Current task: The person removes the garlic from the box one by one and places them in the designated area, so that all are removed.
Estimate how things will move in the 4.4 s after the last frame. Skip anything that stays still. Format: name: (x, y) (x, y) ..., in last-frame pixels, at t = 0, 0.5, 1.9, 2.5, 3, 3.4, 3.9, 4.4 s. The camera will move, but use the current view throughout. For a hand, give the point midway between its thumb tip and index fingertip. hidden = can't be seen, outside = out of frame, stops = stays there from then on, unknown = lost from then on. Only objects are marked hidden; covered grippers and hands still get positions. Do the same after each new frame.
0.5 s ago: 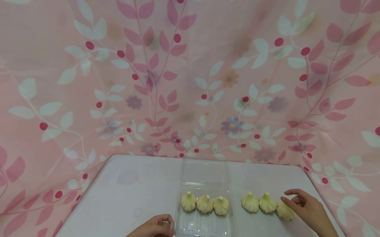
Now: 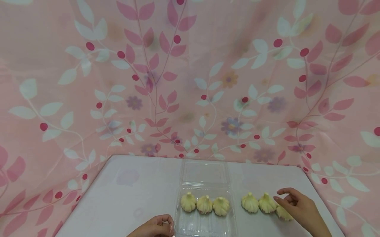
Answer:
right hand: (275, 197) (270, 195) (255, 195) (247, 196) (241, 197) (237, 198) (233, 197) (228, 197)

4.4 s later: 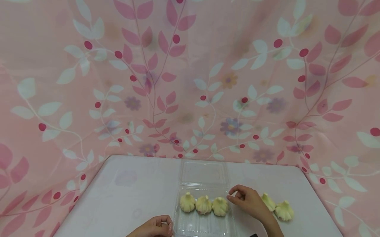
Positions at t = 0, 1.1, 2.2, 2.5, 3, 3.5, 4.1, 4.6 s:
pale garlic bulb: (220, 207) (220, 207) (219, 207) (219, 208) (220, 208) (222, 206) (225, 203) (229, 201)
right hand: (228, 198) (220, 201) (220, 202) (221, 201) (222, 201) (225, 199) (228, 196) (233, 195)

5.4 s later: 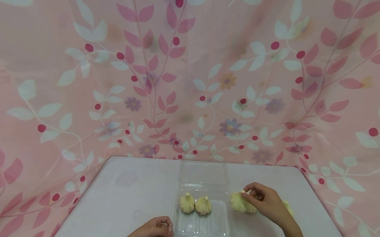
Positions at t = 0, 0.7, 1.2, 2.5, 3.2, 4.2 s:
pale garlic bulb: (239, 202) (247, 204) (248, 205) (251, 213) (253, 219) (252, 222)
right hand: (243, 195) (250, 196) (251, 198) (254, 205) (255, 210) (254, 213)

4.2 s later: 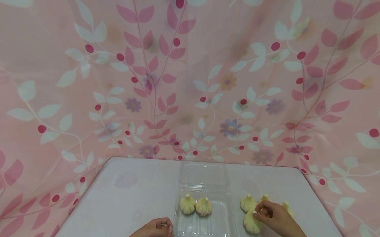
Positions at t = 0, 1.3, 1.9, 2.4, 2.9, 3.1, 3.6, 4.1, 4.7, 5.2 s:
right hand: (255, 214) (254, 216) (252, 212) (248, 207) (242, 203) (239, 202) (231, 199) (226, 196) (222, 195) (219, 193)

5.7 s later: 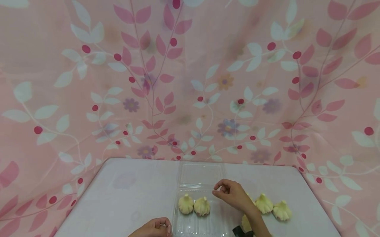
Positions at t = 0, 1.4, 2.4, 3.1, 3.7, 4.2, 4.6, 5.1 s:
purple-tinged garlic bulb: (202, 207) (202, 207) (202, 206) (203, 207) (205, 207) (207, 205) (208, 204) (212, 203)
right hand: (213, 192) (205, 199) (205, 201) (204, 200) (206, 200) (208, 198) (210, 198) (214, 197)

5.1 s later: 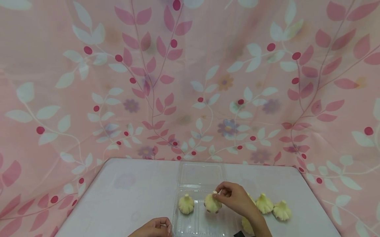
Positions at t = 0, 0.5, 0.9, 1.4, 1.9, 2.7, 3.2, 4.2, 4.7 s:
purple-tinged garlic bulb: (213, 203) (218, 201) (225, 200) (230, 200) (236, 200) (244, 202) (248, 203) (256, 205) (259, 206)
right hand: (214, 197) (220, 195) (227, 194) (232, 194) (238, 193) (246, 194) (251, 195) (259, 196) (261, 196)

